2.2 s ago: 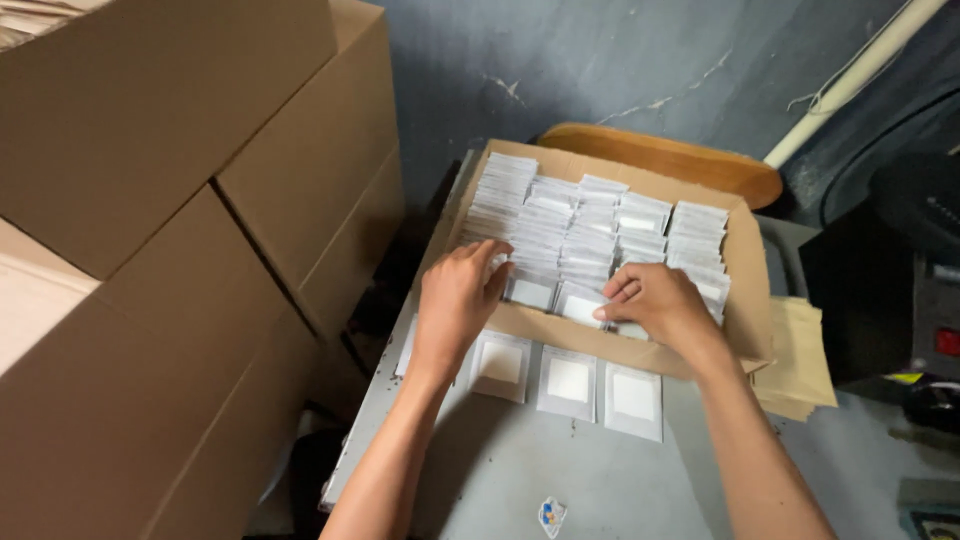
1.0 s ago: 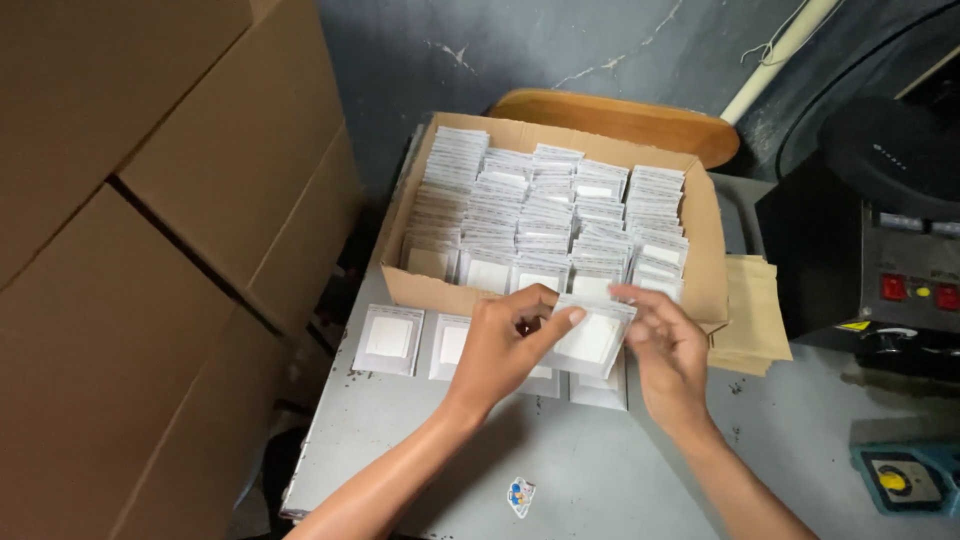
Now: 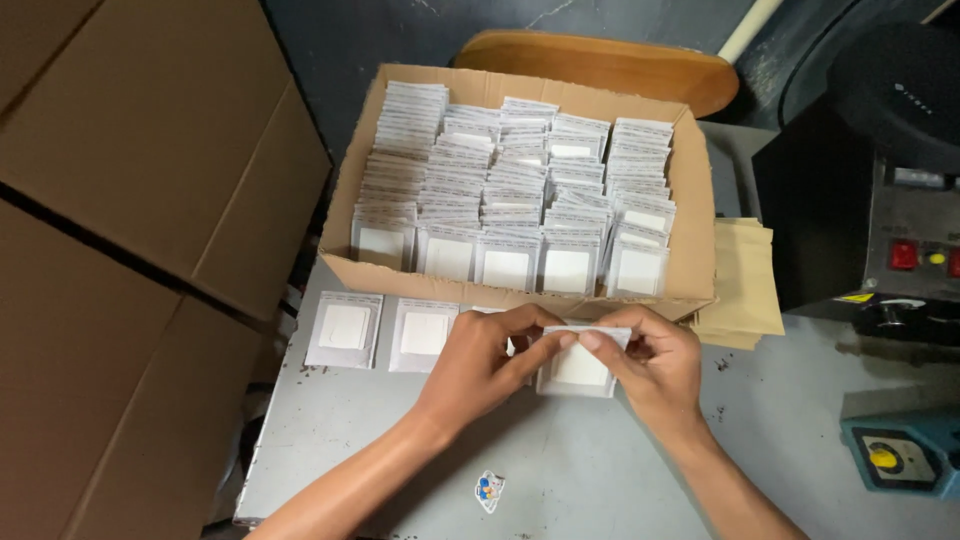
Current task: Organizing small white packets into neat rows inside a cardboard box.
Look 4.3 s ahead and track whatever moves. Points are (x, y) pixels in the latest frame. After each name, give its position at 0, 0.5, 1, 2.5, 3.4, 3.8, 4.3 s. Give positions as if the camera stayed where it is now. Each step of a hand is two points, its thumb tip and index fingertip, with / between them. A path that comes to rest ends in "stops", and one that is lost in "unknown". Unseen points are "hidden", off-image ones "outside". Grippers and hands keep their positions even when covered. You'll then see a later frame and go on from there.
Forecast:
small stack of white packets: (579, 363) (560, 367) (567, 362) (588, 306) (582, 325) (583, 317) (569, 311)
left hand: (561, 336)/(564, 337) (546, 310)/(558, 328) (590, 383)/(573, 340) (571, 344)/(562, 316) (560, 323)/(559, 332) (557, 325)/(549, 321) (548, 314)/(537, 291)
right hand: (586, 337)/(593, 332) (606, 343)/(598, 313) (593, 338)/(594, 338) (582, 346)/(601, 306) (602, 328)/(590, 341) (580, 333)/(577, 331) (582, 331)/(569, 322)

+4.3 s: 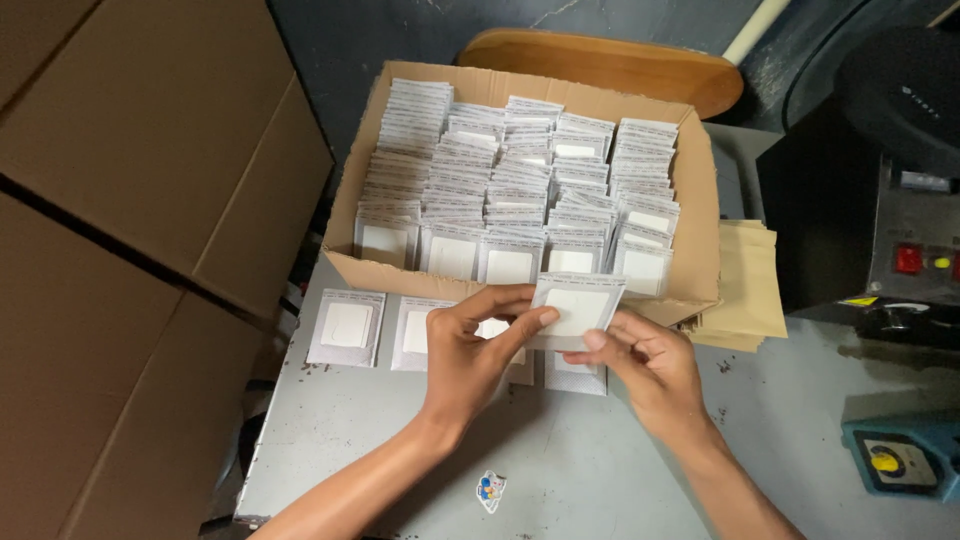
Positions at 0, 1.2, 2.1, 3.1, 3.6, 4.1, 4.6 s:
small stack of white packets: (574, 312) (580, 357) (607, 307) (597, 309) (594, 299) (595, 301) (643, 309)
left hand: (554, 315)/(543, 292) (559, 313)/(589, 330) (583, 353)/(576, 322) (566, 326)/(565, 308) (570, 338)/(566, 305) (576, 348)/(560, 292) (593, 383)/(576, 337)
right hand: (587, 332)/(574, 323) (606, 346)/(611, 339) (609, 330)/(621, 319) (630, 315)/(619, 331) (590, 343)/(610, 303) (593, 335)/(612, 278) (651, 335)/(683, 279)

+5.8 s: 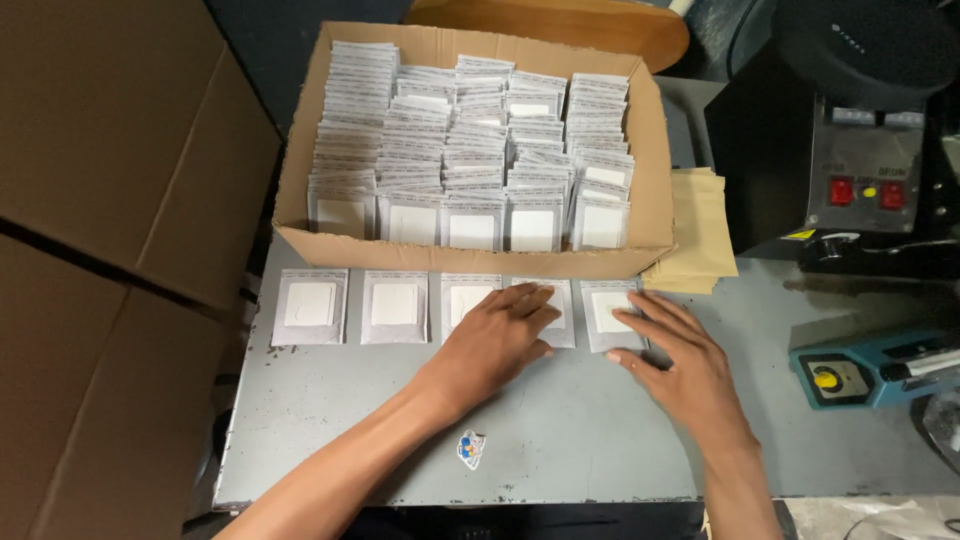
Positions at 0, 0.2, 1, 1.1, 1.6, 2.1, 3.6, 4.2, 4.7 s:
small stack of white packets: (471, 228) (471, 228) (471, 228) (471, 228) (471, 228) (465, 228) (447, 209) (440, 177) (431, 214)
left hand: (549, 349)/(553, 315) (542, 346)/(550, 315) (474, 240)/(462, 218) (434, 217)/(431, 198) (406, 212)/(407, 186) (353, 189)/(365, 169) (420, 206)/(418, 206) (439, 222)/(415, 185) (413, 212)/(391, 184)
right hand: (616, 353)/(613, 317) (615, 348)/(617, 319) (653, 316)/(648, 312) (645, 304)/(645, 296) (524, 227)/(508, 202) (478, 239)/(480, 208) (486, 159)/(482, 149) (433, 233)/(444, 192) (435, 245)/(422, 219)

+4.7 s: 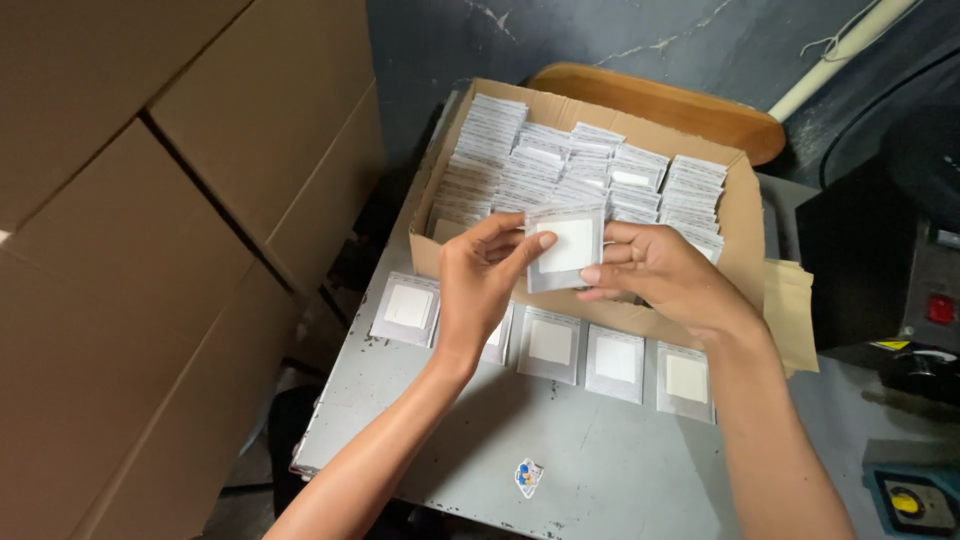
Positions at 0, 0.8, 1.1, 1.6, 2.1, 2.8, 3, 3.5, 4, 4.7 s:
small stack of white packets: (564, 247) (574, 236) (565, 229) (586, 265) (592, 256) (606, 241) (589, 225) (582, 236) (590, 235) (604, 244)
left hand: (555, 242)/(539, 216) (572, 251)/(529, 192) (551, 235)/(512, 193) (553, 234)/(558, 205) (570, 246)/(566, 261) (586, 255)/(571, 264) (587, 259)/(569, 266) (577, 246)/(565, 242) (593, 261)/(572, 242) (591, 260)/(581, 252)
right hand: (570, 273)/(556, 250) (621, 204)/(596, 219) (606, 217)/(593, 192) (577, 274)/(583, 248) (587, 238)/(583, 242) (599, 240)/(593, 216) (594, 243)/(608, 194) (602, 253)/(608, 209) (604, 236)/(616, 197) (611, 236)/(621, 202)

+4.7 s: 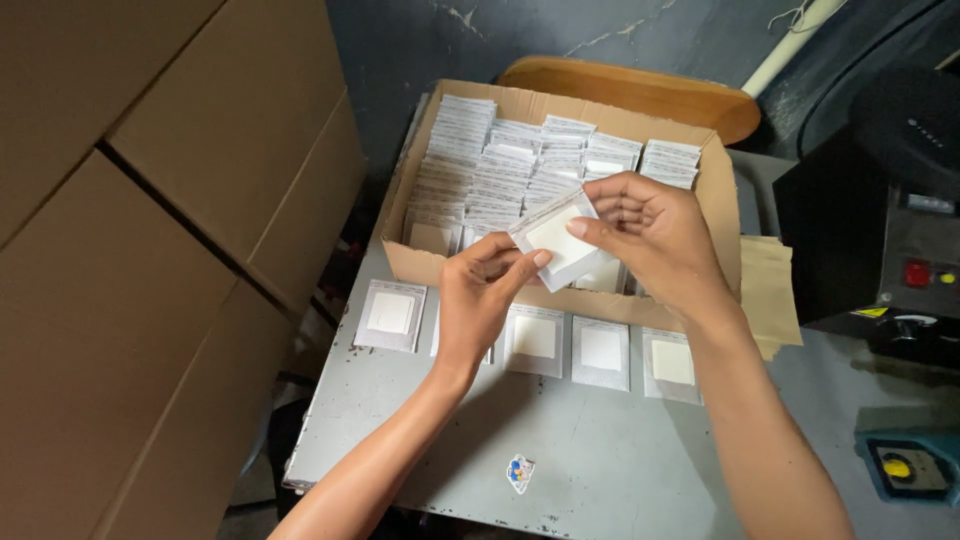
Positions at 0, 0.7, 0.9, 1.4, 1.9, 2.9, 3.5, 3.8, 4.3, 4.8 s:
small stack of white packets: (561, 239) (575, 238) (590, 239) (655, 301) (798, 298) (681, 364) (680, 364) (677, 363) (678, 363) (662, 375)
left hand: (554, 254)/(545, 247) (583, 281)/(569, 254) (583, 290)/(576, 264) (629, 338)/(626, 304) (625, 345)/(638, 323) (641, 398)/(646, 371) (642, 408)/(651, 376) (644, 412)/(654, 381) (649, 401)/(654, 369) (555, 251)/(557, 240)
right hand: (572, 228)/(580, 194) (595, 209)/(603, 227) (598, 245)/(604, 218) (641, 344)/(659, 303) (817, 302)/(810, 293) (705, 371)/(712, 347) (705, 407)/(698, 344) (695, 394)/(698, 350) (685, 393)/(709, 349) (724, 330)/(743, 338)

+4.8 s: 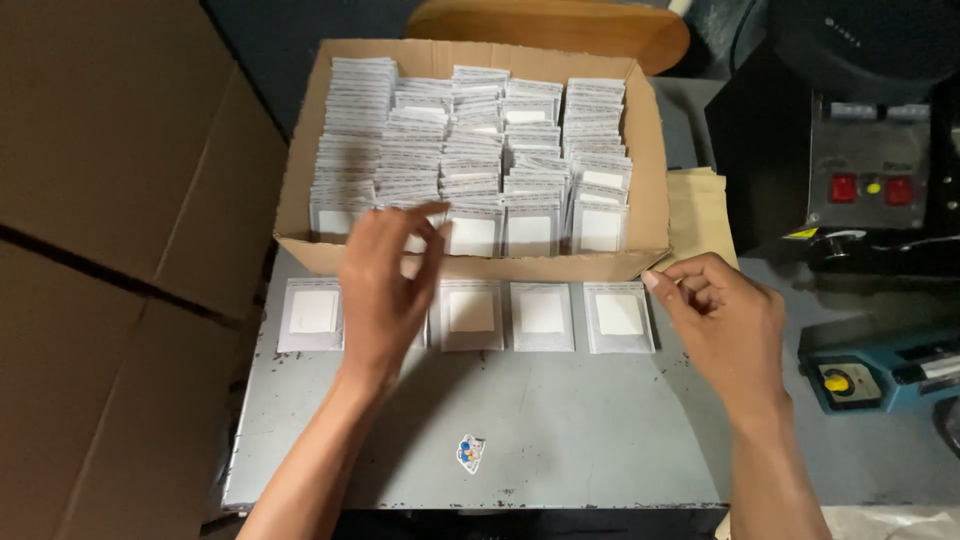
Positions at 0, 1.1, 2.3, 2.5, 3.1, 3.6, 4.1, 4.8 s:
small stack of white packets: (474, 234) (461, 230) (537, 310) (545, 317) (568, 286) (558, 261) (563, 273) (564, 271)
left hand: (445, 227)/(445, 214) (352, 218)/(344, 191) (506, 300)/(507, 287) (509, 293)/(516, 292) (537, 316)/(524, 279) (536, 313)/(524, 269) (540, 313)/(525, 278) (530, 293)/(525, 276)
right hand: (648, 281)/(667, 287) (435, 219)/(429, 214) (532, 289)/(533, 285) (567, 285)/(560, 290) (557, 293)/(570, 278) (557, 299)/(570, 261) (586, 275)/(585, 282) (546, 305)/(557, 281)

